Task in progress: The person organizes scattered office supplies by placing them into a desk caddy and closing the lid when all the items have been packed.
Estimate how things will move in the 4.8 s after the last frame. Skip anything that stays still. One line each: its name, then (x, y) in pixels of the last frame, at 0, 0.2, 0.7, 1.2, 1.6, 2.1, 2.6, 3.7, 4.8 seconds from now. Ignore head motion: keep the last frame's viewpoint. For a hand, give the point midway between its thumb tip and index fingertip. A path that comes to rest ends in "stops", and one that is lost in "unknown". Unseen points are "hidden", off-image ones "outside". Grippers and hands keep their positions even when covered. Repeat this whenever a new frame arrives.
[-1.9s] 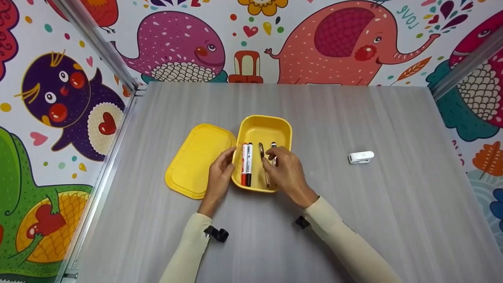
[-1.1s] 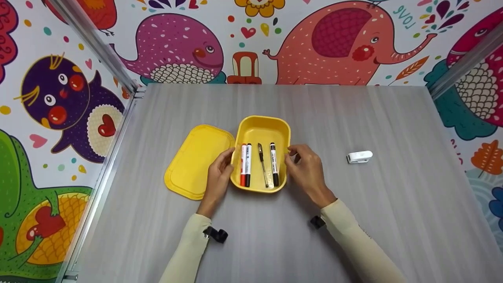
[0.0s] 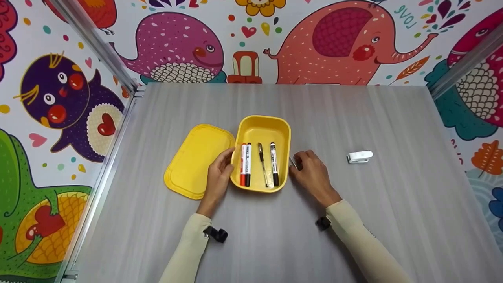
clear pen with black grip: (296, 166) (295, 166) (301, 164) (302, 156) (295, 154) (280, 152) (264, 152) (255, 162) (261, 168)
right hand: (293, 166) (294, 169) (301, 169) (302, 162) (294, 157) (279, 155) (264, 156) (254, 166) (301, 160)

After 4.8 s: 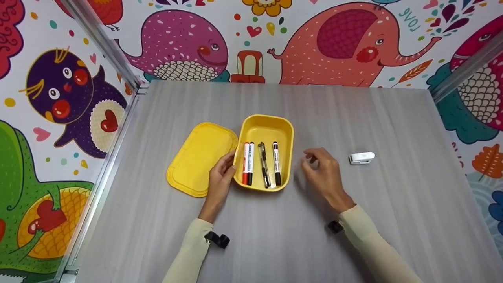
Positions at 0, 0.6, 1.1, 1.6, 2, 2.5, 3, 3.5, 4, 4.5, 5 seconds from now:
small white stapler: (362, 158) (362, 158) (362, 158) (361, 158) (361, 158) (356, 153) (334, 145) (312, 137) (293, 133) (282, 130) (276, 129)
right hand: (303, 159) (343, 161) (354, 161) (359, 163) (363, 162) (357, 158) (335, 150) (312, 143) (293, 138) (282, 135) (275, 134)

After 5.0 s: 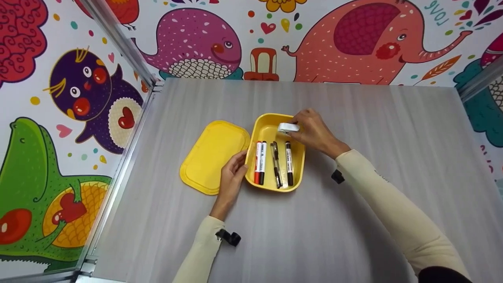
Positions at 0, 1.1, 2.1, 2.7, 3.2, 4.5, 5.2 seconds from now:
yellow plastic lid: (215, 157) (215, 157) (215, 157) (215, 157) (215, 157) (211, 148) (237, 140)
left hand: (247, 161) (247, 161) (221, 163) (195, 170) (185, 172) (179, 173) (205, 167)
right hand: (287, 133) (287, 135) (269, 171) (240, 195) (233, 202) (229, 172) (259, 165)

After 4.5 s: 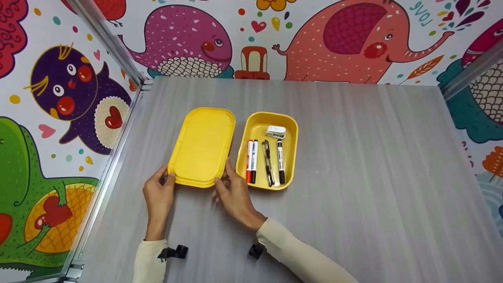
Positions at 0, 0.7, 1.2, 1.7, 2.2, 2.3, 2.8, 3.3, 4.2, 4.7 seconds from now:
yellow plastic lid: (202, 147) (229, 139) (253, 136) (281, 134) (293, 131) (296, 128) (303, 124) (282, 133) (273, 147) (263, 153)
left hand: (169, 173) (196, 167) (223, 166) (249, 164) (261, 163) (264, 163) (291, 162) (279, 154) (245, 153) (234, 154)
right hand: (221, 171) (252, 164) (279, 162) (308, 162) (316, 163) (319, 162) (317, 166) (282, 178) (303, 166) (286, 176)

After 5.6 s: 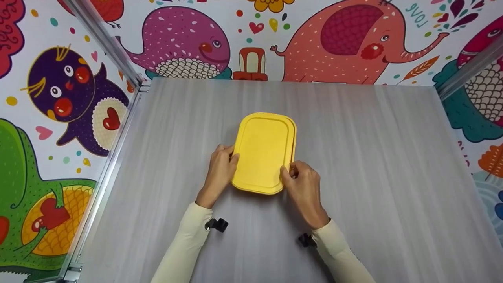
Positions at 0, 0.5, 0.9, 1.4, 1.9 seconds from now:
yellow plastic lid: (263, 153) (269, 151) (271, 151) stops
right hand: (285, 172) (292, 169) stops

